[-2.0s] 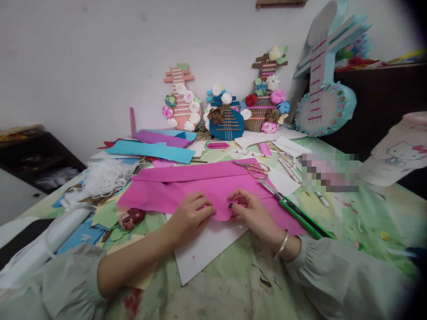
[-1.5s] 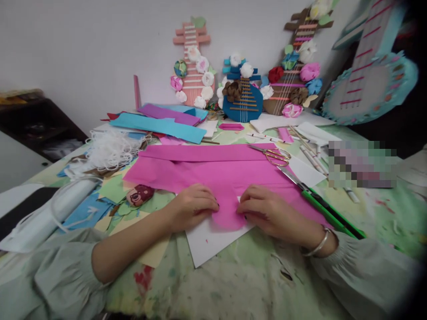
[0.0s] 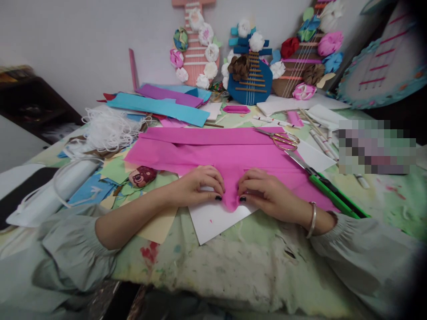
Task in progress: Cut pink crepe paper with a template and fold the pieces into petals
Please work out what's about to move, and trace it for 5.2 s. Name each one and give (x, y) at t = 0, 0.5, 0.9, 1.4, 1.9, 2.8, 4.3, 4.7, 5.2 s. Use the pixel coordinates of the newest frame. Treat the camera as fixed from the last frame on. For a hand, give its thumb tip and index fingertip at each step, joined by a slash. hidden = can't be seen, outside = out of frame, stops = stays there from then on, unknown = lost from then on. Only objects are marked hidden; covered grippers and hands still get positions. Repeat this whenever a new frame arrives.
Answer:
left hand: (223, 198)/(226, 201) (227, 199)/(224, 199) (224, 197)/(221, 198) (224, 196)/(222, 197) (224, 195)/(223, 196) (224, 196)/(223, 195) (213, 227)/(229, 214) (219, 221)/(227, 212) (220, 215)/(228, 211)

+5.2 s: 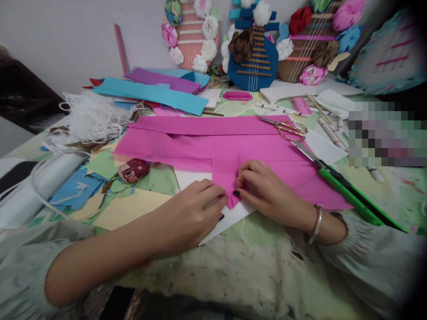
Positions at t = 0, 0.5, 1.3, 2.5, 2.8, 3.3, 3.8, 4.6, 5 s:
left hand: (220, 214)/(229, 209) (225, 220)/(234, 204) (227, 237)/(235, 207) (221, 201)/(231, 185) (216, 194)/(224, 193) (215, 195)/(219, 200) (212, 195)/(219, 196) stops
right hand: (238, 189)/(237, 192) (238, 189)/(238, 192) (240, 192)/(239, 188) (253, 190)/(245, 191) (249, 205)/(235, 213) (238, 222)/(225, 221) (237, 222)/(225, 221) (238, 222)/(224, 225) (234, 225)/(219, 221)

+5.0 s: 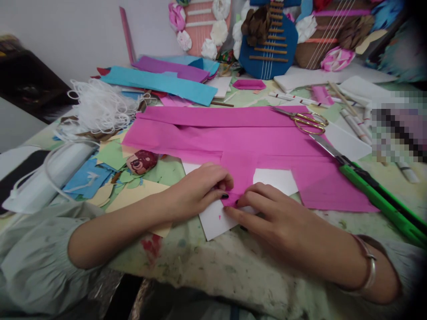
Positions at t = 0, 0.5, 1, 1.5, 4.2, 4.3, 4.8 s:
left hand: (223, 189)/(229, 191) (222, 189)/(229, 194) (220, 195)/(227, 195) (217, 185)/(221, 186) (222, 228)/(234, 218) (224, 233)/(236, 217) (225, 236)/(237, 218)
right hand: (246, 222)/(229, 217) (246, 225)/(228, 217) (246, 225)/(228, 218) (246, 225)/(225, 215) (248, 197)/(245, 198) (248, 197)/(245, 197) (258, 202)/(251, 200)

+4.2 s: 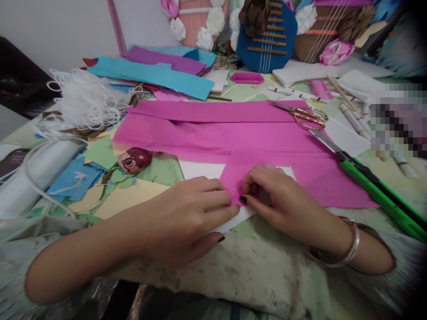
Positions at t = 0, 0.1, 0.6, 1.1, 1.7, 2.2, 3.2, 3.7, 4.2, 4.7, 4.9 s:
small pink crepe paper piece: (236, 176) (237, 176) (238, 178) (240, 178) (254, 189) (239, 200) (236, 188) (234, 189) stops
left hand: (222, 229)/(235, 218) (225, 234)/(236, 216) (226, 237)/(237, 217) (227, 235)/(238, 215) (227, 228)/(227, 210) (221, 204)/(229, 178) (224, 203)/(232, 213) (224, 203)/(228, 214) (229, 200)/(229, 206) (224, 201)/(226, 207) (224, 200)/(225, 205)
right hand: (248, 196)/(245, 196) (249, 195)/(246, 196) (259, 200)/(252, 199) (256, 197)/(252, 191) (287, 180)/(260, 180) (276, 203)/(256, 193) (262, 200)/(251, 208) (247, 196)/(238, 206) (245, 200)/(240, 209) (238, 205)/(240, 204) (240, 204)/(240, 203)

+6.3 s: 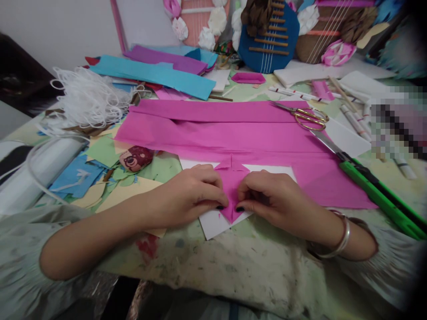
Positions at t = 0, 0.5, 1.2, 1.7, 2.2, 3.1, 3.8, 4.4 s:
left hand: (223, 198)/(229, 209) (214, 235)/(224, 222) (227, 269)/(231, 221) (243, 286)/(238, 217) (247, 285)/(240, 217) (250, 283)/(240, 217) (255, 277)/(243, 215) (242, 289)/(236, 229)
right hand: (239, 202)/(242, 203) (239, 202)/(243, 204) (247, 200)/(241, 202) (245, 201)/(244, 201) (245, 201)/(244, 201) (261, 201)/(260, 203) (251, 197)/(258, 200) (258, 195)/(261, 196)

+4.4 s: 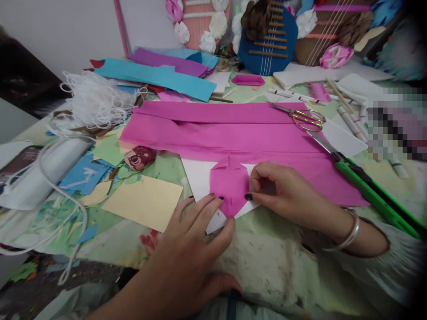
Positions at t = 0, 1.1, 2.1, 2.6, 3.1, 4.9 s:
left hand: (240, 280)/(235, 225) (221, 200)/(221, 204) (222, 198)/(220, 203) (219, 198)/(219, 197) (218, 197)/(218, 199) (207, 201)/(216, 199)
right hand: (256, 193)/(259, 193) (248, 218)/(236, 216) (245, 238)/(239, 234) (243, 239)/(233, 232) (247, 235)/(227, 223) (240, 237)/(227, 226)

